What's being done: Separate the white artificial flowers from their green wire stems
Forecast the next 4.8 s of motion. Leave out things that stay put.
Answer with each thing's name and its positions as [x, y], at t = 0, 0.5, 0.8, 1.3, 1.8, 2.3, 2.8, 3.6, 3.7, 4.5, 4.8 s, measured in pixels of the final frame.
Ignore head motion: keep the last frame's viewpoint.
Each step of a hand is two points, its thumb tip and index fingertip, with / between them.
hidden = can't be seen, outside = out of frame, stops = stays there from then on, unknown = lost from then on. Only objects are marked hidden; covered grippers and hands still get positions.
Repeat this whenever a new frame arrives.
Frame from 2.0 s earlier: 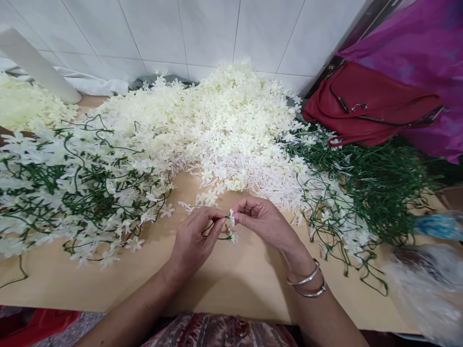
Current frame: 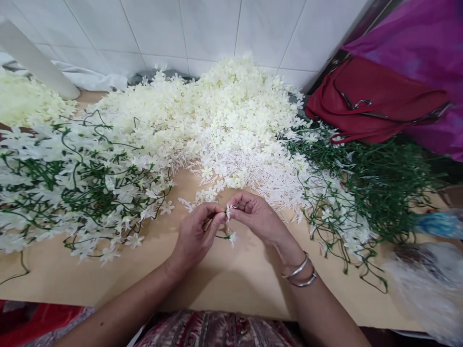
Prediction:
small white artificial flower: hidden hidden hidden [222, 189] [241, 216] [233, 188] [230, 197] [230, 192] [229, 192] [226, 188] [231, 193]
left hand: [222, 215]/[224, 216] [177, 184]/[176, 172] [218, 187]/[220, 181] [221, 189]/[222, 191] [238, 214]/[243, 210] [232, 190]/[230, 185] [231, 194]/[224, 197] [228, 193]/[226, 195] [229, 194]/[227, 195] [225, 190]/[220, 190] [229, 193]/[226, 195]
right hand: [225, 212]/[228, 207] [248, 195]/[247, 191] [259, 185]/[259, 187] [268, 187]/[263, 186] [268, 185]/[262, 183] [258, 186]/[256, 184] [241, 195]/[243, 193] [235, 197]/[230, 199] [234, 197]/[230, 199] [240, 194]/[241, 193] [229, 199]/[232, 182]

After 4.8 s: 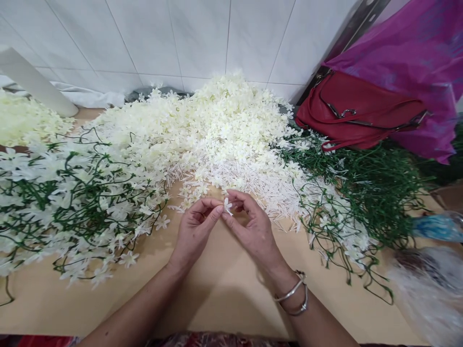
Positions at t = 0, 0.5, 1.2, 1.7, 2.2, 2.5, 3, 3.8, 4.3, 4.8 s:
small white artificial flower: [227, 205] [235, 205] [234, 208] [242, 202] [247, 198] [290, 193] [278, 210] [293, 184] [219, 222] [250, 179]
thin green wire stem: hidden hidden hidden hidden hidden hidden hidden hidden [210, 164] [197, 175]
tangled bunch of green wire stems: [331, 227] [331, 227] [331, 227] [331, 227] [331, 227] [340, 231] [293, 209] [259, 198] [258, 199] [248, 183]
left hand: [224, 205]/[222, 207] [213, 202]/[212, 196] [202, 198]/[197, 180] [236, 196]/[241, 167] [238, 187]/[235, 165] [251, 191]/[245, 166] [256, 195]/[262, 187] [233, 191]/[229, 189] [209, 175]/[206, 177] [204, 188]/[196, 171]
right hand: [225, 212]/[227, 194] [236, 204]/[235, 204] [236, 205]/[236, 210] [245, 199]/[244, 202] [250, 196]/[248, 199] [293, 194]/[291, 197] [283, 207]/[282, 212] [292, 182]/[296, 184] [219, 214]/[224, 218] [251, 178]/[253, 182]

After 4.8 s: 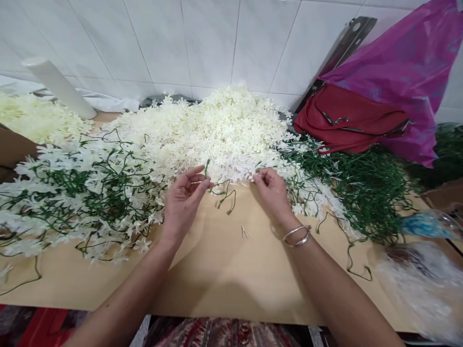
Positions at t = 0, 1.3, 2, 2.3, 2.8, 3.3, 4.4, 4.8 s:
small white artificial flower: [252, 177] [255, 177] [233, 205] [233, 208] [233, 210] [230, 210] [231, 208] [230, 206]
thin green wire stem: [206, 171] [204, 215] [212, 209] [216, 207] hidden hidden hidden [215, 211]
tangled bunch of green wire stems: [250, 181] [274, 182] [293, 195] stops
left hand: [212, 181]/[205, 167] [220, 199]/[221, 199] [226, 206]/[228, 208] [227, 208]/[229, 211] [228, 211]/[229, 215] [228, 212]/[228, 216] [225, 209]/[226, 212] [225, 207]/[226, 210]
right hand: [253, 176]/[255, 180] [253, 177]/[255, 176] [231, 202]/[232, 203] [231, 204]/[235, 205] [230, 206]/[234, 211] [227, 207]/[232, 210] [229, 206]/[232, 208] [228, 204]/[232, 206]

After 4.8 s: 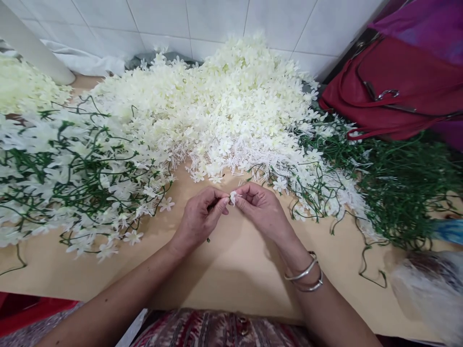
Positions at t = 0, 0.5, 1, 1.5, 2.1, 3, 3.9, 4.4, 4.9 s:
small white artificial flower: [233, 198] [228, 190] [225, 192] [223, 192] [220, 193] [220, 193] [220, 193] [227, 195] [237, 243]
thin green wire stem: [214, 210] [209, 232] [211, 231] [213, 229] [213, 229] [213, 229] [213, 229] [215, 226] [224, 223]
small white artificial flower: hidden hidden hidden hidden [238, 158] [265, 186] [263, 189] [273, 183] [245, 201]
left hand: [226, 200]/[228, 202] [221, 205]/[225, 196] [211, 214]/[216, 204] [230, 175]/[237, 171] [239, 157]/[238, 158] [258, 189]/[267, 182] [208, 239]/[216, 230] [218, 244]/[222, 247] [227, 197]/[226, 199]
right hand: [231, 197]/[235, 199] [243, 185]/[237, 189] [252, 194]/[250, 197] [250, 194]/[243, 197] [253, 192]/[248, 193] [267, 191]/[273, 190] [259, 188]/[263, 191] [271, 182]/[273, 185] [243, 198]/[243, 200]

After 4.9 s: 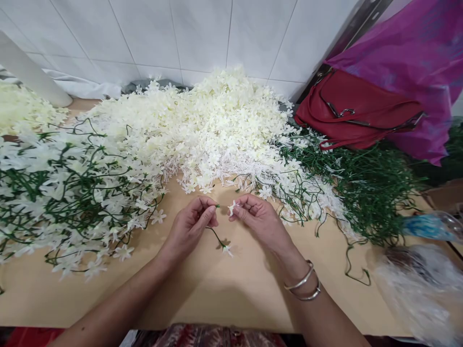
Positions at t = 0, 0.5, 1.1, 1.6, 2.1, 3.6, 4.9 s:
small white artificial flower: [227, 251] [226, 254] [221, 266] [223, 263] [204, 270] [203, 269] [193, 273]
thin green wire stem: [212, 228] [210, 228] [210, 236] [210, 240] [201, 244] [199, 247] [193, 244]
small white artificial flower: [232, 208] [228, 213] [226, 215] [226, 213] [226, 214] [225, 212] [227, 219]
left hand: [216, 206]/[216, 208] [221, 213]/[220, 217] [222, 216]/[222, 221] [223, 215]/[222, 217] [222, 215]/[223, 215] [220, 217]/[222, 215] [223, 222]/[225, 225]
right hand: [230, 206]/[231, 208] [225, 211]/[228, 214] [222, 214]/[227, 217] [223, 212]/[227, 214] [224, 213]/[228, 213] [226, 214]/[228, 207] [222, 219]/[229, 222]

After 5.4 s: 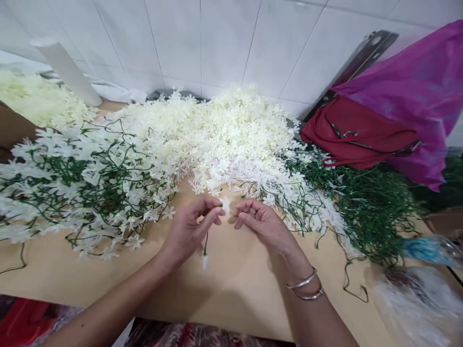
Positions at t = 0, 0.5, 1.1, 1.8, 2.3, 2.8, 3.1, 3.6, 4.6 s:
small white artificial flower: hidden hidden [220, 189] [223, 215] [218, 201] [226, 201] [230, 197] [239, 201] [250, 202]
left hand: [221, 208]/[220, 207] [175, 166]/[170, 142] [217, 190]/[216, 190] [218, 213]/[222, 214] [218, 200]/[214, 199] [228, 201]/[221, 201] [230, 197]/[224, 198] [240, 204]/[236, 204] [248, 219]/[247, 208]
right hand: [236, 213]/[237, 209] [234, 214]/[236, 214] [235, 214]/[235, 213] [236, 183]/[230, 185] [247, 200]/[243, 199] [242, 202]/[243, 201] [242, 205]/[245, 208] [243, 204]/[241, 206] [254, 199]/[256, 200]

